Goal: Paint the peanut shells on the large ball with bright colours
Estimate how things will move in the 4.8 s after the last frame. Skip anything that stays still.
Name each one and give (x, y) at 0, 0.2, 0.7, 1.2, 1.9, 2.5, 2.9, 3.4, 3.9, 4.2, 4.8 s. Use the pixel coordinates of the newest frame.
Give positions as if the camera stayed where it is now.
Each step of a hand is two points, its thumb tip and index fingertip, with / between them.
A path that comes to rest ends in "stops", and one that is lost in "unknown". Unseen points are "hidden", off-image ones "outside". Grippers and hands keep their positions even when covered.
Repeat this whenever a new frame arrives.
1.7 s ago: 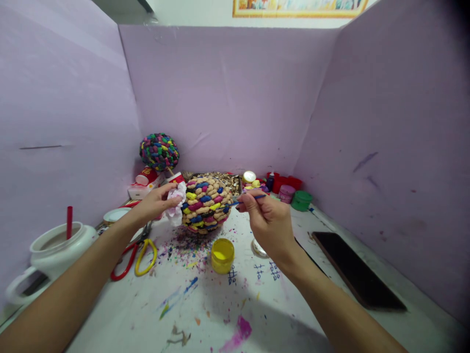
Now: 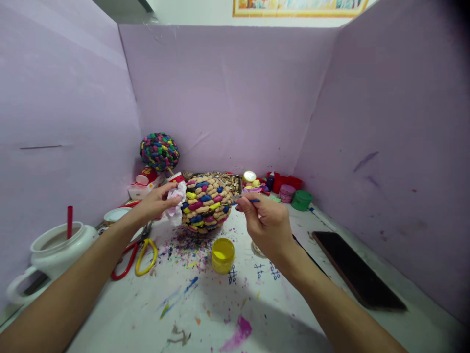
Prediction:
thin blue paintbrush: (239, 203) (243, 200) (242, 200) (246, 198) (241, 201) (238, 203) (243, 200) (243, 201) (241, 201) (244, 198) (249, 196)
right hand: (241, 199)/(235, 205) (244, 197)/(238, 203) (244, 196)/(238, 203) (248, 193)/(242, 200) (242, 198)/(235, 205) (240, 200)/(234, 207) (243, 196)/(239, 206) (243, 196)/(239, 204) (243, 197)/(237, 205) (246, 195)/(239, 199) (248, 191)/(243, 198)

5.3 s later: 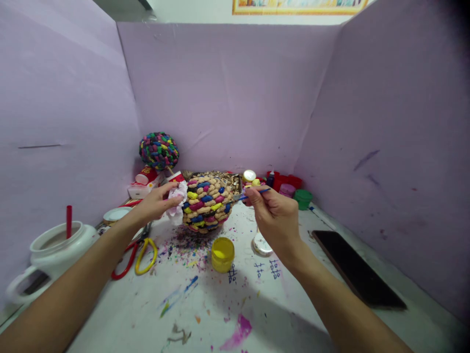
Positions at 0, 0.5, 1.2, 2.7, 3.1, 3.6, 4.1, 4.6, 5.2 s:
thin blue paintbrush: (250, 195) (244, 200) (244, 200) (230, 236) (226, 247) (226, 242) (230, 234) (232, 228) (255, 194)
right hand: (249, 189)/(244, 195) (243, 194)/(239, 202) (244, 194)/(239, 203) (228, 228)/(234, 244) (224, 245)/(226, 257) (224, 234)/(229, 251) (224, 224)/(234, 242) (229, 215)/(237, 234) (259, 190)/(250, 198)

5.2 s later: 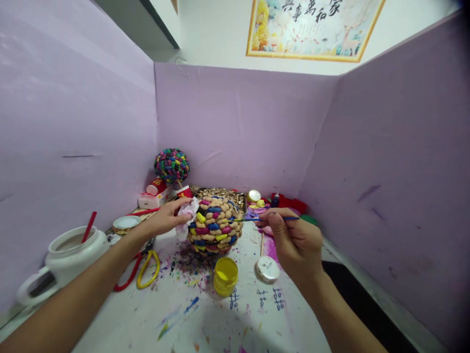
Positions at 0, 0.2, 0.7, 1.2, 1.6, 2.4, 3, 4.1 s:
thin blue paintbrush: (266, 219) (258, 223) (253, 224) (259, 219) (257, 221) (262, 216) (262, 218) (257, 221)
right hand: (270, 216)/(261, 222) (263, 219)/(254, 223) (258, 221)/(250, 225) (263, 216)/(256, 220) (261, 217)/(254, 222) (266, 213)/(259, 217) (266, 213)/(259, 217) (260, 216)/(253, 220)

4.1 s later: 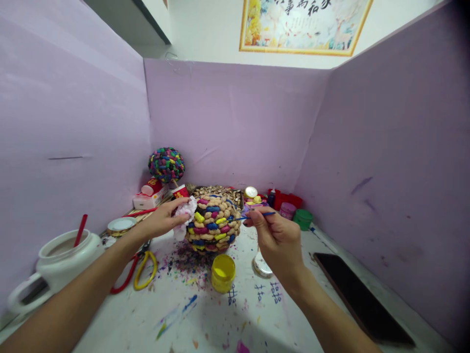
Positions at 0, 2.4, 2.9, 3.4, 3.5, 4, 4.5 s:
thin blue paintbrush: (250, 217) (255, 213) (255, 213) (265, 210) (262, 211) (256, 213) (257, 213)
right hand: (253, 212)/(247, 216) (259, 208)/(253, 212) (259, 208)/(252, 214) (267, 205)/(261, 211) (265, 206)/(258, 212) (259, 209)/(253, 217) (260, 207)/(254, 216)

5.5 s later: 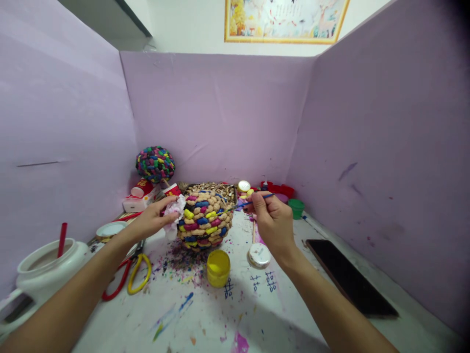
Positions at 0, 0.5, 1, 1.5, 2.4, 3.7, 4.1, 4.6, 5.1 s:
thin blue paintbrush: (252, 201) (250, 202) (240, 209) (240, 211) (243, 207) (240, 210) (243, 208) (240, 210) (238, 210)
right hand: (253, 194)/(247, 204) (253, 195)/(248, 204) (242, 205)/(237, 212) (242, 205)/(237, 215) (244, 203)/(240, 210) (243, 205)/(237, 213) (245, 203)/(239, 210) (242, 204)/(237, 214) (242, 205)/(235, 212)

